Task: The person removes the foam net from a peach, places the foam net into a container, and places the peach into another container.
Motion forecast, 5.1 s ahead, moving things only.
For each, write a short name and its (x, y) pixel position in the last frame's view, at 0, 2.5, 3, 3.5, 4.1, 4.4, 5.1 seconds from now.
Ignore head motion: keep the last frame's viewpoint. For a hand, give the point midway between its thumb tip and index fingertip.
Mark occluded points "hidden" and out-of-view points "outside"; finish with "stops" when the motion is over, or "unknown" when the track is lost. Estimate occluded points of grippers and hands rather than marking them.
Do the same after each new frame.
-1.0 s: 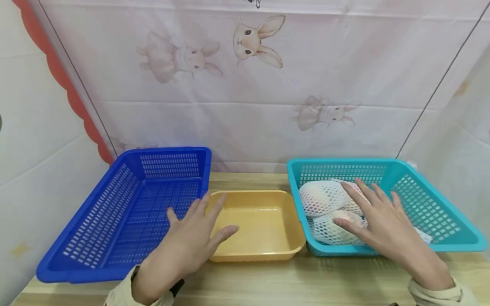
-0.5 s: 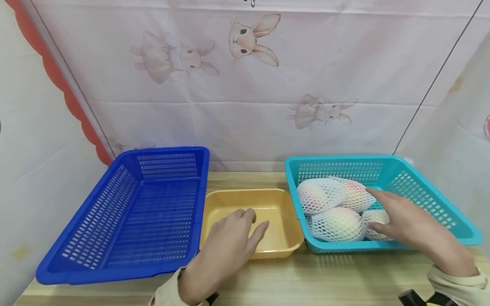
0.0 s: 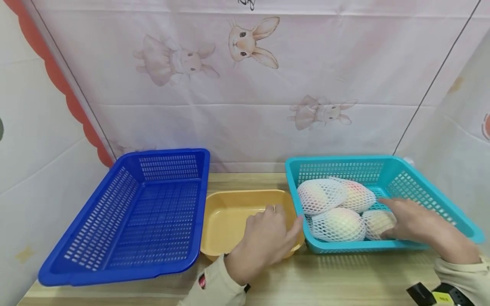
pale yellow and pink peach: (381, 224) hidden hidden hidden (385, 216) stops
white foam net: (381, 224) hidden hidden hidden (383, 216) stops
left hand: (286, 221) (301, 224) stops

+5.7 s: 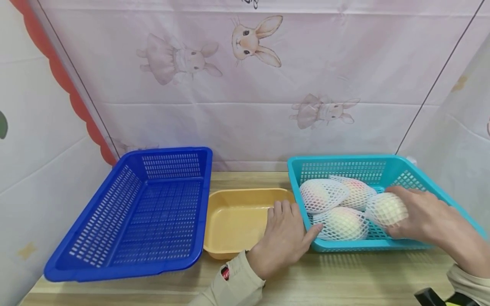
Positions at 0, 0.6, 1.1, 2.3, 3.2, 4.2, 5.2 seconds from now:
pale yellow and pink peach: (390, 210) (387, 210) (384, 212) (361, 230) (320, 272) (274, 301) (283, 302)
white foam net: (387, 210) (385, 210) (381, 212) (355, 229) (316, 270) (272, 299) (285, 301)
left hand: (305, 225) (303, 227) (302, 228) (294, 228) (262, 257) (234, 270) (233, 269)
right hand: (381, 210) (378, 209) (373, 212) (348, 231) (306, 270) (262, 297) (291, 282)

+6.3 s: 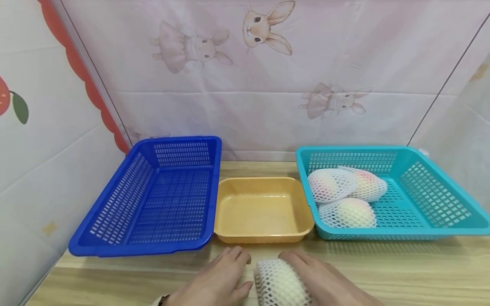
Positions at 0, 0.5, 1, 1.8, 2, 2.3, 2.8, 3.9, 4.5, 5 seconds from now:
pale yellow and pink peach: (284, 285) (284, 278) (285, 269) (292, 236) (292, 229) (288, 223) (278, 218) (269, 203) stops
white foam net: (283, 284) (282, 278) (283, 269) (289, 235) (290, 228) (287, 222) (276, 218) (272, 202) stops
left hand: (248, 275) (250, 271) (250, 257) (254, 230) (259, 225) (261, 221) (259, 218) (249, 203) stops
right hand: (275, 280) (273, 276) (281, 268) (290, 234) (290, 226) (286, 221) (277, 218) (282, 203) (287, 193) (289, 192)

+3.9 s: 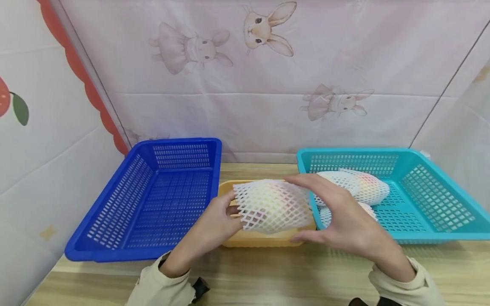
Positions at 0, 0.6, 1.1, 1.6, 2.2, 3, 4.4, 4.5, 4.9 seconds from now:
pale yellow and pink peach: (269, 207) (269, 206) (269, 207) (269, 207) (266, 204) (263, 203) (261, 202) stops
right hand: (283, 206) (288, 196) (290, 195) (293, 192) (296, 190) (300, 189) (302, 186) stops

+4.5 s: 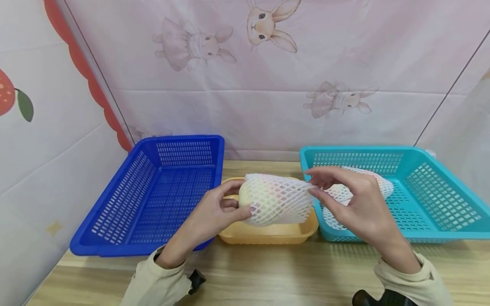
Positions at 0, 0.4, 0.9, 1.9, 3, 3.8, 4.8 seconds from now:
pale yellow and pink peach: (263, 200) (260, 199) (258, 198) (247, 190) (227, 180) (219, 189) (217, 190)
white foam net: (278, 200) (281, 198) (279, 198) (285, 194) (287, 199) (285, 200) (277, 210)
left hand: (249, 195) (248, 194) (247, 192) (238, 187) (216, 176) (209, 184) (206, 186)
right hand: (305, 183) (306, 182) (306, 182) (309, 181) (307, 182) (302, 184) (291, 196)

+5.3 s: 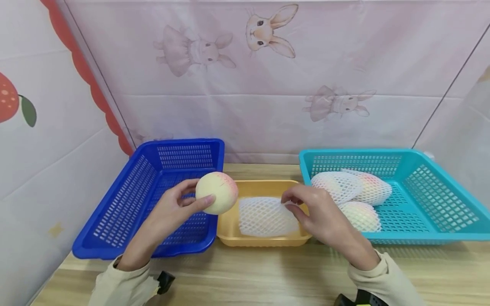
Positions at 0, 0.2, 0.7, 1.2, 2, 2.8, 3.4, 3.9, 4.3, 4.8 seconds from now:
pale yellow and pink peach: (217, 193) (217, 193) (217, 193) (208, 195) (187, 202) (177, 205) (168, 205) (161, 204) (154, 207) (145, 214)
white foam net: (269, 217) (268, 217) (283, 209) stops
left hand: (207, 189) (207, 189) (207, 189) (197, 190) (175, 196) (166, 200) (157, 201) (148, 202) (145, 205) (140, 212)
right hand: (281, 205) (280, 205) (280, 204) (274, 203) (244, 208) (213, 216) stops

